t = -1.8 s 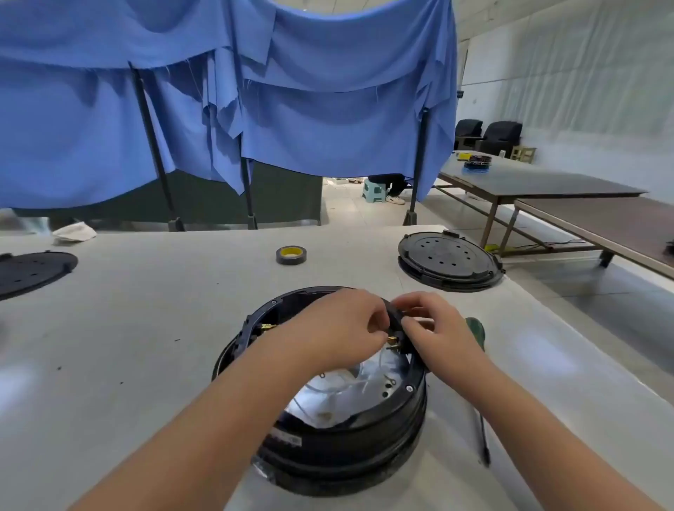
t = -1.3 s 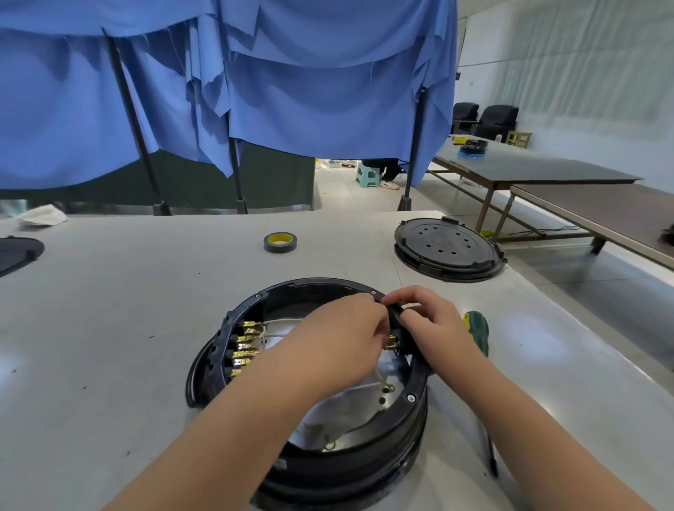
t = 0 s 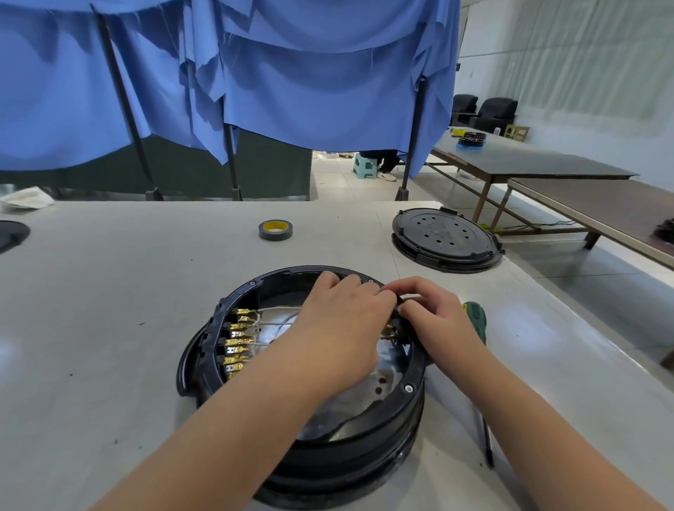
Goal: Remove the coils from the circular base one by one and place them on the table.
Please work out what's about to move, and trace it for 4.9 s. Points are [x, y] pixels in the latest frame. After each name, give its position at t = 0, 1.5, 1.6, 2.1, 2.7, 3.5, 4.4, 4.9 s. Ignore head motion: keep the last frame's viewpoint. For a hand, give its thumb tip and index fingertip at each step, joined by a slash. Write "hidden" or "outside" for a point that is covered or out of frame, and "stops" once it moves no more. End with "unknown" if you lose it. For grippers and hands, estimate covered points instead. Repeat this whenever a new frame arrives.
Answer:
short white wire with ring terminal: hidden hidden hidden [378, 321] [376, 317] [379, 270] stops
left hand: [377, 311]/[385, 308] [383, 305]/[382, 319] [380, 308]/[381, 320] [371, 298]/[371, 317] [384, 291]/[388, 305] [376, 315]/[382, 318] [373, 316]/[377, 324] [380, 318]/[386, 321]
right hand: [402, 307]/[379, 293] [403, 307]/[379, 291] [404, 308]/[378, 292] [403, 307]/[379, 293] [382, 305]/[385, 309] [402, 268]/[401, 272] [380, 283]/[369, 279] [384, 291]/[374, 284]

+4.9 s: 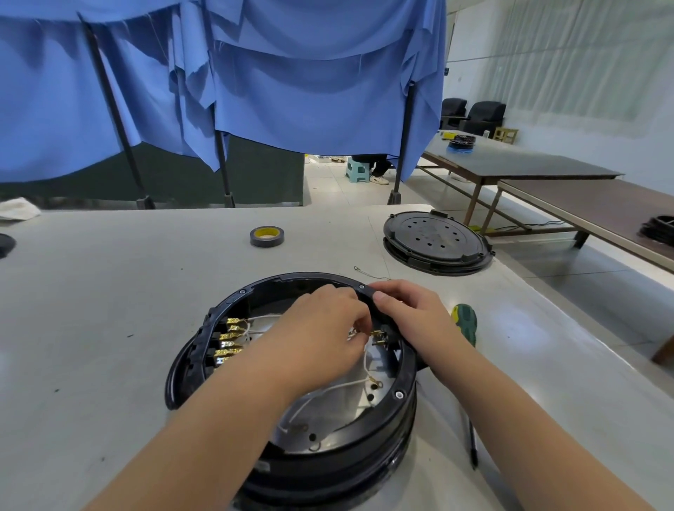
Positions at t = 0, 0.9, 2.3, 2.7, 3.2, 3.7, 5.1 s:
short white wire with ring terminal: [355, 334] hidden [365, 307] [337, 298] [335, 288] [390, 231] [369, 272]
white wire with brass connector: [366, 358] [366, 358] [366, 358] [366, 358] [366, 358] [366, 358] [364, 374]
left hand: [371, 323]/[377, 326] [370, 318]/[377, 327] [367, 299]/[376, 305] [356, 255]/[356, 259] [346, 245]/[345, 262] [351, 284]/[351, 248] [384, 333]/[371, 344]
right hand: [375, 296]/[365, 289] [375, 298]/[365, 291] [375, 296]/[366, 289] [379, 286]/[372, 277] [332, 297]/[333, 300] [383, 232]/[381, 233] [381, 311]/[363, 292]

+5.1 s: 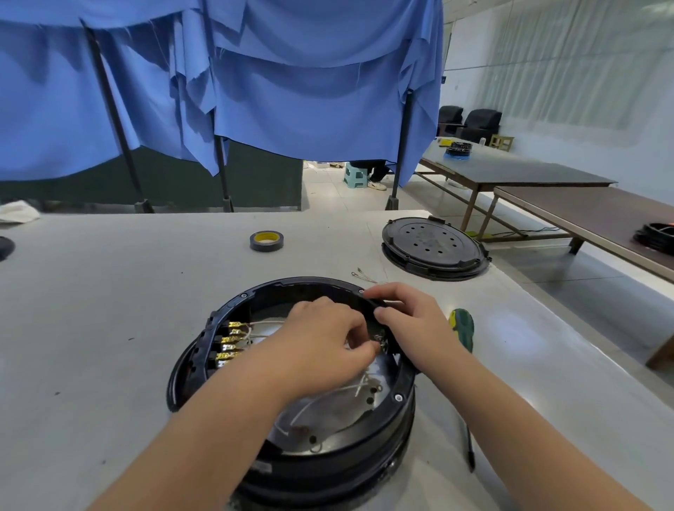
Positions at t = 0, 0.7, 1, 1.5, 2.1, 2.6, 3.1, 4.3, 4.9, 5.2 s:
white wire with brass connector: [363, 377] hidden hidden hidden hidden hidden hidden [360, 359] [359, 364] [358, 367]
left hand: [383, 337]/[370, 347] [367, 339]/[366, 351] [367, 336]/[367, 348] [363, 337]/[365, 350] [361, 340]/[364, 351] [362, 336]/[365, 348] [358, 338]/[361, 351] [373, 322]/[367, 344] [378, 345]/[377, 359] [386, 341]/[379, 357]

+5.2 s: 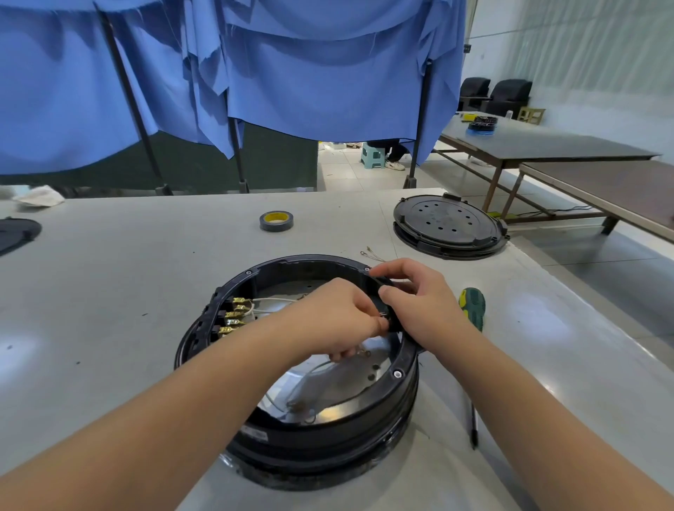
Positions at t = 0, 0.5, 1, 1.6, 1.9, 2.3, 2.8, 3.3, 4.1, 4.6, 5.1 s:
white wire with brass connector: [360, 344] [360, 348] [345, 332] [364, 345] [364, 345] [364, 345] hidden hidden hidden hidden hidden
left hand: [390, 319]/[383, 334] [385, 325]/[384, 337] [359, 307]/[364, 323] [329, 269]/[343, 251] [250, 267]/[260, 247] [226, 287]/[247, 260] [220, 289]/[243, 262] [222, 287]/[244, 263] [222, 285]/[244, 263] [222, 288]/[243, 264] [221, 290]/[237, 259]
right hand: [386, 292]/[369, 275] [386, 291]/[368, 274] [384, 290]/[369, 274] [383, 290]/[369, 275] [384, 285]/[367, 271] [373, 281]/[364, 260] [231, 296]/[226, 301] [230, 304]/[230, 304] [239, 303]/[233, 305] stops

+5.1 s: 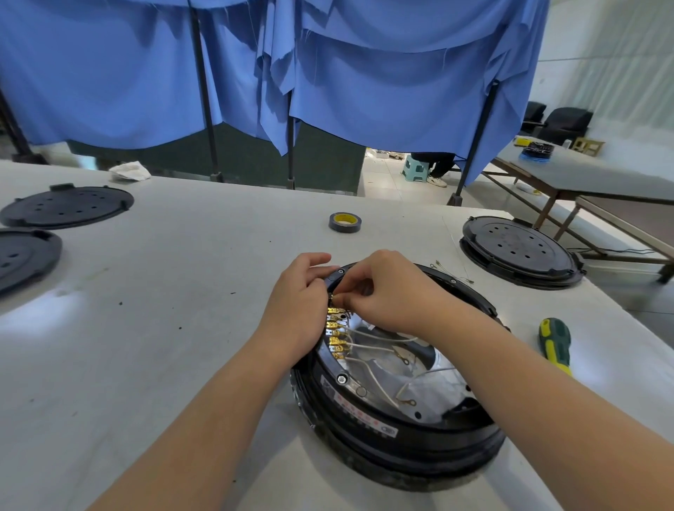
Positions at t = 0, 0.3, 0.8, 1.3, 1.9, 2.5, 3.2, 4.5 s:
thin white wire with brass ends: hidden hidden hidden [358, 312] [345, 310] [344, 314] [367, 308] [412, 260]
left hand: [315, 282]/[332, 255] [315, 281]/[334, 254] [316, 280]/[335, 256] [317, 282]/[341, 268] [315, 281]/[344, 269] stops
right hand: [333, 298]/[327, 300] [334, 298]/[328, 299] [333, 298]/[330, 302] [347, 290]/[336, 292] [328, 315]/[326, 312] [330, 314]/[333, 317] [345, 282]/[347, 287] [404, 263]/[399, 267]

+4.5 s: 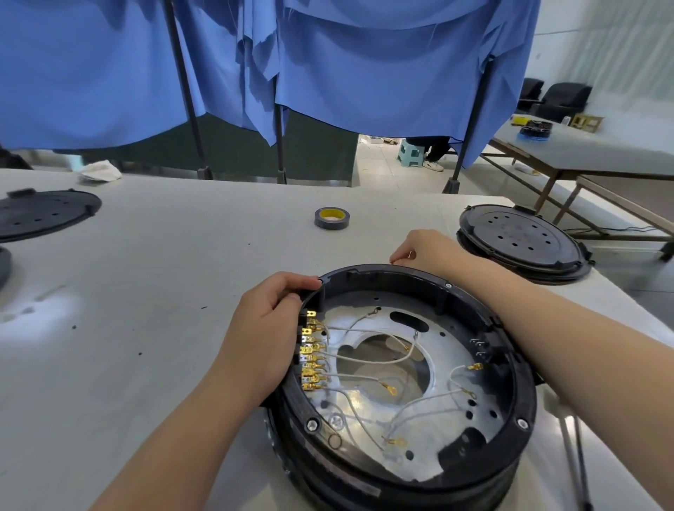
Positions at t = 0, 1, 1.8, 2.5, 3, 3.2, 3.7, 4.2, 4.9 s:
thin white wire with brass ends: [405, 258] hidden hidden hidden hidden hidden hidden [438, 273] hidden
long white wire with ring terminal: [379, 361] [379, 361] [326, 363] [325, 364] [327, 369] [357, 373] [438, 357] [493, 254] [417, 264]
left hand: [289, 294]/[324, 284] [293, 297]/[325, 284] [291, 296]/[323, 280] [308, 294]/[322, 280] stops
right hand: [396, 262]/[392, 266] [324, 305]/[313, 305] [298, 359]/[302, 355] [301, 354]/[310, 356] [307, 355]/[319, 358] [312, 346]/[322, 348] [353, 252]/[354, 269] [449, 148]/[440, 162] [417, 268]/[418, 269]

